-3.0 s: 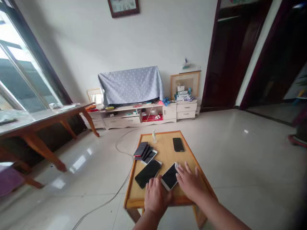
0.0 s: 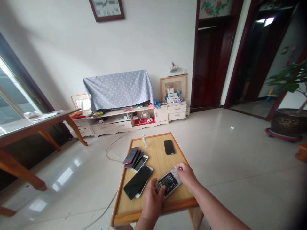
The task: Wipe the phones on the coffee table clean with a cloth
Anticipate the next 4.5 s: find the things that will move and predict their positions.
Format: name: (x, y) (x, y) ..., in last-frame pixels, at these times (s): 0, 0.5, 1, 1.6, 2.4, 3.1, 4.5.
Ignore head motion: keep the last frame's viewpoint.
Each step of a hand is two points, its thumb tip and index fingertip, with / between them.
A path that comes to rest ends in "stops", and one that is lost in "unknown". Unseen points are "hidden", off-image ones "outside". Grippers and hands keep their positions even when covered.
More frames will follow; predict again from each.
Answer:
white smartphone: (168, 183) (167, 183) (167, 184) (164, 185) (162, 186) (162, 185) (158, 186)
small white wiping cloth: (178, 169) (177, 170) (176, 174) (172, 179) (165, 172) (167, 170) (152, 184)
left hand: (163, 187)/(158, 180) (166, 199)/(158, 181) (166, 197)/(158, 184) (165, 194)/(159, 182) (165, 194)/(159, 184) (165, 194)/(158, 183) (151, 202)/(145, 182)
right hand: (176, 168)/(176, 168) (176, 170)/(175, 172) (179, 175)/(175, 174) (173, 193)/(172, 181) (164, 182)/(164, 173) (165, 184)/(167, 172) (153, 193)/(150, 184)

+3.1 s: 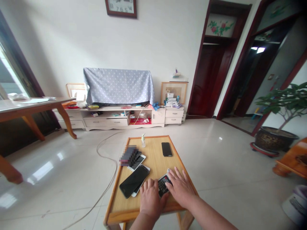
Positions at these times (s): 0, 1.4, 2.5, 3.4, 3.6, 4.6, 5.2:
white smartphone: (164, 185) (159, 187) (162, 188) (165, 186) (167, 186) (171, 182) (175, 183)
small white wiping cloth: (169, 171) (153, 183) (170, 188) (173, 180) (176, 177) (179, 169) (184, 166)
left hand: (166, 194)/(159, 183) (152, 201)/(147, 180) (156, 202)/(151, 185) (163, 203)/(157, 187) (163, 201)/(159, 189) (157, 195)/(162, 182) (174, 193)/(173, 198)
right hand: (167, 184)/(168, 173) (155, 192)/(151, 183) (170, 202)/(166, 192) (176, 186)/(171, 180) (179, 180)/(175, 181) (180, 167)/(179, 173) (186, 165)/(185, 169)

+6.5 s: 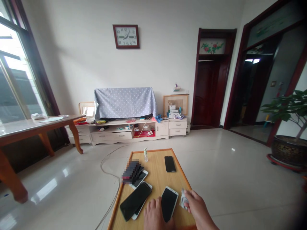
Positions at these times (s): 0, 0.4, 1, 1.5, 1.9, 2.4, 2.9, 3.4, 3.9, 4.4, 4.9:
white smartphone: (169, 203) (169, 203) (168, 199) (168, 199) (168, 199) (166, 204) (166, 201) (166, 201) (162, 206) (161, 207) (164, 204)
small white wiping cloth: (184, 199) (182, 203) (173, 206) (170, 204) (172, 200) (171, 199) (164, 208) (157, 213) (165, 190) (162, 186) (166, 186)
right hand: (183, 190)/(184, 196) (181, 193)/(182, 200) (172, 204)/(176, 206) (169, 202)/(171, 205) (172, 202)/(172, 206) (174, 204)/(170, 204) (162, 218)/(162, 208) (161, 218)/(158, 207) (163, 204)/(162, 195) (162, 197)/(160, 189) (163, 196)/(162, 190)

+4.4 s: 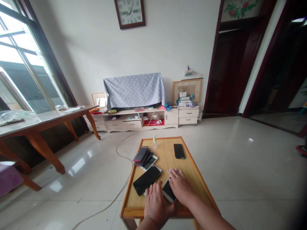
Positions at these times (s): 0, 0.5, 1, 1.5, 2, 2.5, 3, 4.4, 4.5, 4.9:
white smartphone: (170, 188) (172, 186) (175, 184) (176, 183) (175, 183) (175, 181) (174, 181) (175, 183) stops
small white wiping cloth: (171, 171) (175, 171) (171, 196) (170, 192) (167, 190) (165, 186) (164, 179) (170, 192) (175, 187) (172, 193)
left hand: (172, 202)/(163, 184) (172, 202)/(163, 184) (169, 202)/(163, 184) (169, 201)/(164, 186) (167, 199)/(162, 185) (164, 197)/(161, 184) (168, 198)/(161, 183) (170, 201)/(165, 189) (171, 201)/(165, 190) (169, 201)/(165, 189)
right hand: (170, 180)/(168, 172) (172, 180)/(170, 174) (173, 201)/(169, 194) (171, 197)/(167, 190) (166, 198)/(164, 190) (166, 192)/(163, 184) (167, 186)/(163, 179) (172, 202)/(168, 192) (176, 195)/(172, 186) (173, 200)/(169, 192)

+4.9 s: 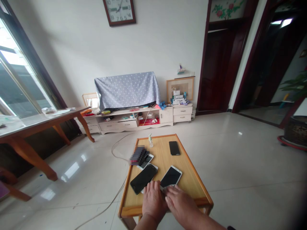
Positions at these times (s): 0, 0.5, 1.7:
small white wiping cloth: (167, 188) (166, 183) (170, 168)
right hand: (168, 194)/(164, 188) (166, 190)/(163, 183) (169, 177)/(166, 169)

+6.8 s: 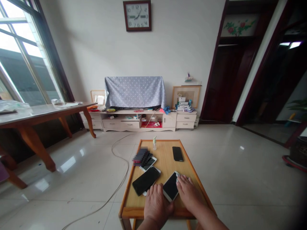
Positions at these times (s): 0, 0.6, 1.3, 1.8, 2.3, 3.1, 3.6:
white smartphone: (172, 186) (174, 185) (172, 186) (173, 185) (174, 184) (176, 185) (183, 182)
small white wiping cloth: (178, 175) (170, 191) (175, 181) (176, 182) (173, 187) (179, 183) (194, 176)
left hand: (170, 202)/(164, 188) (168, 200)/(162, 185) (171, 201)/(163, 186) (171, 201)/(164, 187) (170, 200)/(165, 189) (173, 201)/(167, 189) (181, 197)/(171, 182)
right hand: (178, 183)/(177, 176) (169, 200)/(166, 191) (174, 190)/(172, 183) (175, 194)/(173, 185) (171, 194)/(170, 185) (183, 188)/(178, 182) (196, 180)/(192, 178)

